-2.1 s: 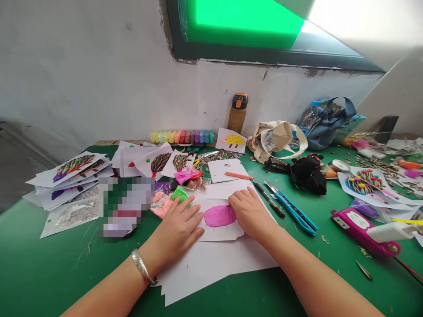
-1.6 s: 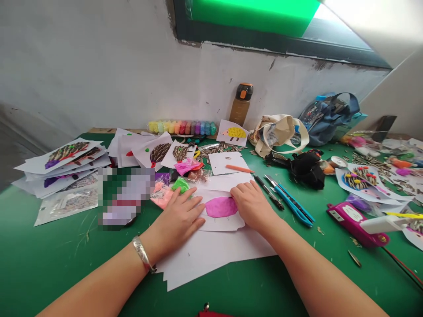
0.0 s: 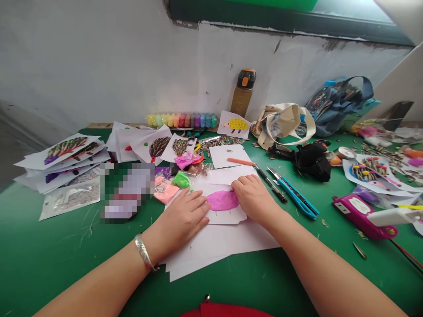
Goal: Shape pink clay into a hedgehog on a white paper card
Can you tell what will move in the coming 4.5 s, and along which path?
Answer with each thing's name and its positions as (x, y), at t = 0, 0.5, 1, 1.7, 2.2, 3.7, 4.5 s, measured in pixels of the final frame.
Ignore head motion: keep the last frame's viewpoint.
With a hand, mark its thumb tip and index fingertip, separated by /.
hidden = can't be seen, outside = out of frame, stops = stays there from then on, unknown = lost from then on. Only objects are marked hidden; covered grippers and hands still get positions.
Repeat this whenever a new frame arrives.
left hand: (208, 217)/(211, 211) (209, 220)/(212, 212) (211, 222)/(214, 212) (212, 228)/(217, 211) (213, 228)/(218, 211) (218, 218)/(213, 195) (215, 214)/(212, 195)

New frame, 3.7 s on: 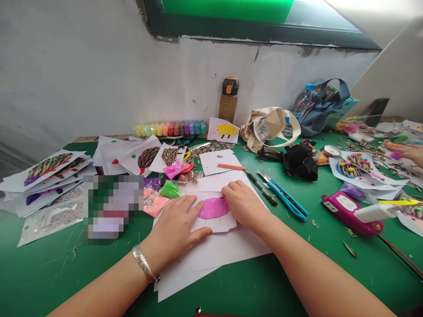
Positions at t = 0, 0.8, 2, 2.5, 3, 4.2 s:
left hand: (209, 229)/(203, 204) (206, 224)/(203, 204) (205, 220)/(203, 205) stops

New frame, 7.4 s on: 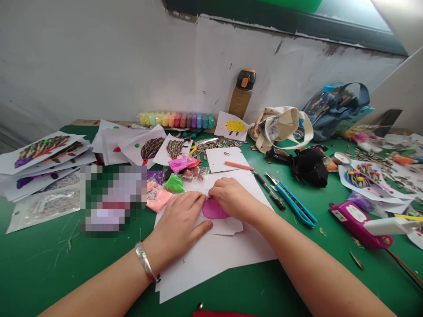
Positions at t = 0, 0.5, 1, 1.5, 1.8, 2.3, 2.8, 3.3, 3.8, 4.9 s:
striped sunflower seed: (209, 197) hidden hidden hidden hidden hidden hidden (231, 203) (232, 200) hidden
left hand: (210, 221)/(207, 199) (210, 220)/(206, 192) (209, 220)/(207, 184) (209, 220)/(207, 184) (209, 220)/(207, 184) (210, 221)/(207, 184) (209, 220)/(206, 188) (211, 220)/(210, 197) stops
right hand: (215, 194)/(212, 201) (213, 196)/(209, 202) (209, 201)/(205, 203) (208, 202)/(203, 204) (207, 201)/(203, 204) (205, 204)/(202, 203) (214, 190)/(209, 194) (235, 203)/(228, 205) (237, 201)/(229, 203) (236, 213)/(229, 217)

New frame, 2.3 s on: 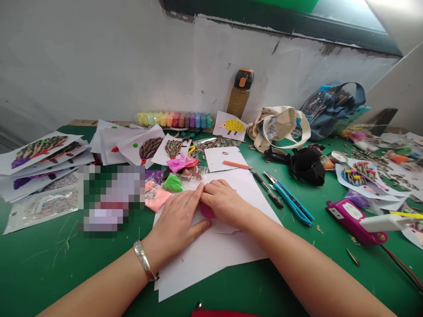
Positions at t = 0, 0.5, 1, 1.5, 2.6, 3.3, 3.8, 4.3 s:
flat pink clay oval: (207, 210) (212, 208) (218, 206) stops
left hand: (208, 220)/(205, 183) (208, 219)/(205, 187) (210, 219)/(209, 197) stops
right hand: (203, 203)/(200, 202) (212, 190)/(208, 193) (234, 202)/(226, 204) (235, 200)/(228, 202) (235, 211)/(228, 216) (238, 209)/(234, 215) (236, 211)/(231, 217) (232, 212)/(232, 219)

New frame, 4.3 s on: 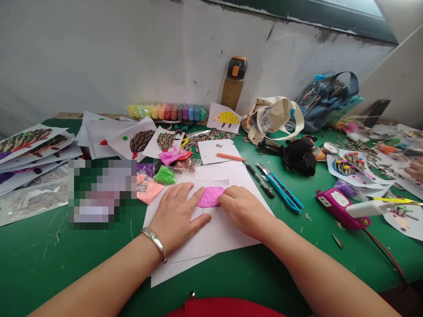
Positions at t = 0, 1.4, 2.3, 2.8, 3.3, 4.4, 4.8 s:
right hand: (224, 204)/(224, 210) (222, 195)/(216, 198) (230, 196)/(225, 203) (224, 186)/(218, 187) (225, 194)/(224, 189) (226, 196)/(222, 188) (226, 191)/(222, 185)

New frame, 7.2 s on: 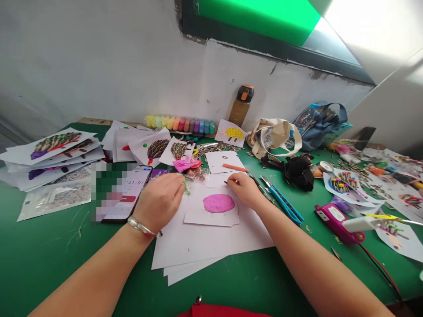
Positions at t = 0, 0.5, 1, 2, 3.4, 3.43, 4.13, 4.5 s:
bag of salmon-pink clay: (171, 192) (171, 192) (171, 195) (205, 203) (209, 216) (209, 215) (209, 217) (207, 220)
left hand: (184, 186)/(187, 180) (164, 178)/(166, 172) (164, 177)/(167, 166) (206, 195)/(201, 185) (209, 206)/(206, 211) (210, 206)/(207, 211) (211, 207)/(210, 214) (212, 208)/(211, 218)
right hand: (230, 182)/(228, 187) (230, 183)/(222, 180) (233, 178)/(226, 177) (206, 199)/(203, 204) (208, 205)/(208, 208) (209, 205)/(209, 209) (209, 206)/(211, 211) (209, 209)/(208, 211)

